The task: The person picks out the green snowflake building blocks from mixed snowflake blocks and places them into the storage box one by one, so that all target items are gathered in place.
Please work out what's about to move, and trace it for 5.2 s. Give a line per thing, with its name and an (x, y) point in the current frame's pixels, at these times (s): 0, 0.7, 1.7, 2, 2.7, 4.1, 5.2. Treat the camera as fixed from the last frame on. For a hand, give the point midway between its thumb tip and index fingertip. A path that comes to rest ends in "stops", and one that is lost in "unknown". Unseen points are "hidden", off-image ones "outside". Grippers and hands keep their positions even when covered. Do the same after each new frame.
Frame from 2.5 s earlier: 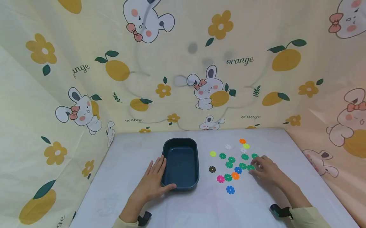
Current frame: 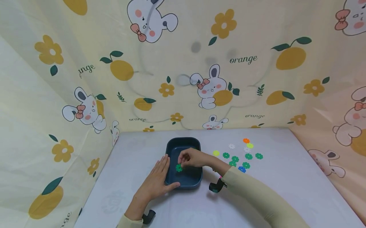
green snowflake block: (179, 168) (175, 173) stops
green snowflake block: (231, 177) (231, 177) (231, 177) (231, 177) (231, 176) (193, 160) (175, 166)
right hand: (184, 165) (179, 169) (210, 159) (228, 163) (235, 178) (198, 158) (180, 163)

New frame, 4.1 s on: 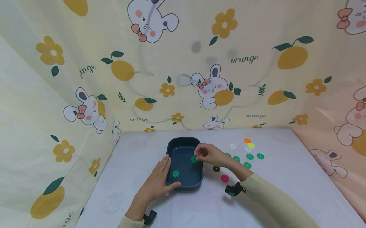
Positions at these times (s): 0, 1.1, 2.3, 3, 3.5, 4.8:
green snowflake block: (194, 160) (176, 166) stops
green snowflake block: (228, 155) (228, 155) (228, 155) (228, 155) (227, 155) (189, 151)
right hand: (199, 158) (181, 163) (204, 151) (231, 155) (230, 155) (194, 149)

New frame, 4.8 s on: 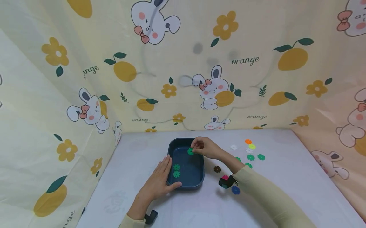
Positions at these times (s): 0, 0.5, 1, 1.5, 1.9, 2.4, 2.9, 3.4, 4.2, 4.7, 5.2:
green snowflake block: (190, 151) (181, 155) (178, 158) (178, 159) stops
green snowflake block: (234, 165) (234, 165) (234, 165) (234, 165) (234, 165) (234, 165) (234, 165) (234, 164) (226, 161) (199, 149) (180, 150)
right hand: (195, 150) (185, 153) (184, 156) (184, 157) (182, 156) (197, 147) (225, 156) (236, 165) (228, 159) (203, 148) (186, 148)

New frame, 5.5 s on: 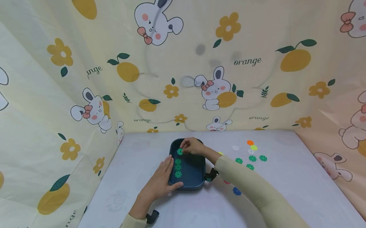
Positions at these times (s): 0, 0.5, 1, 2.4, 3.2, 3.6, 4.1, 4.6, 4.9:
green snowflake block: (239, 161) (239, 161) (239, 161) (239, 161) (239, 161) (238, 160) (223, 157) (201, 160) (192, 164)
right hand: (186, 150) (186, 152) (187, 152) (200, 144) (240, 158) (243, 161) (227, 155) (205, 158) (196, 161)

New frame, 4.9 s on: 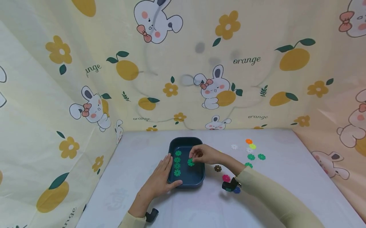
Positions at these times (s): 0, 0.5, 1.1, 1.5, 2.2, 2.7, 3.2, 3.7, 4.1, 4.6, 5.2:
green snowflake block: (191, 162) (185, 168) (186, 172) stops
green snowflake block: (249, 165) (249, 165) (249, 165) (249, 165) (249, 165) (249, 165) (249, 165) (243, 159) (222, 153) (197, 157) (186, 162)
right hand: (195, 160) (189, 165) (188, 168) (188, 166) (225, 153) (248, 162) (252, 166) (247, 159) (227, 151) (201, 154) (189, 159)

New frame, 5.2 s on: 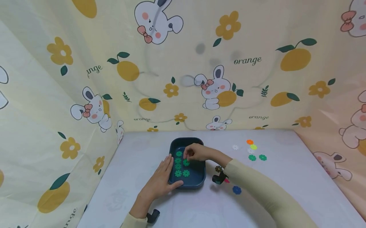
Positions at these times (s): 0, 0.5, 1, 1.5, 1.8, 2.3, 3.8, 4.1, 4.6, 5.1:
green snowflake block: (252, 158) (252, 158) (252, 158) (252, 158) (252, 158) (252, 158) (224, 149) (210, 149) (191, 153) (187, 155)
right hand: (190, 159) (188, 162) (188, 159) (205, 152) (225, 150) (251, 154) (227, 148) (214, 148) (195, 151) (190, 153)

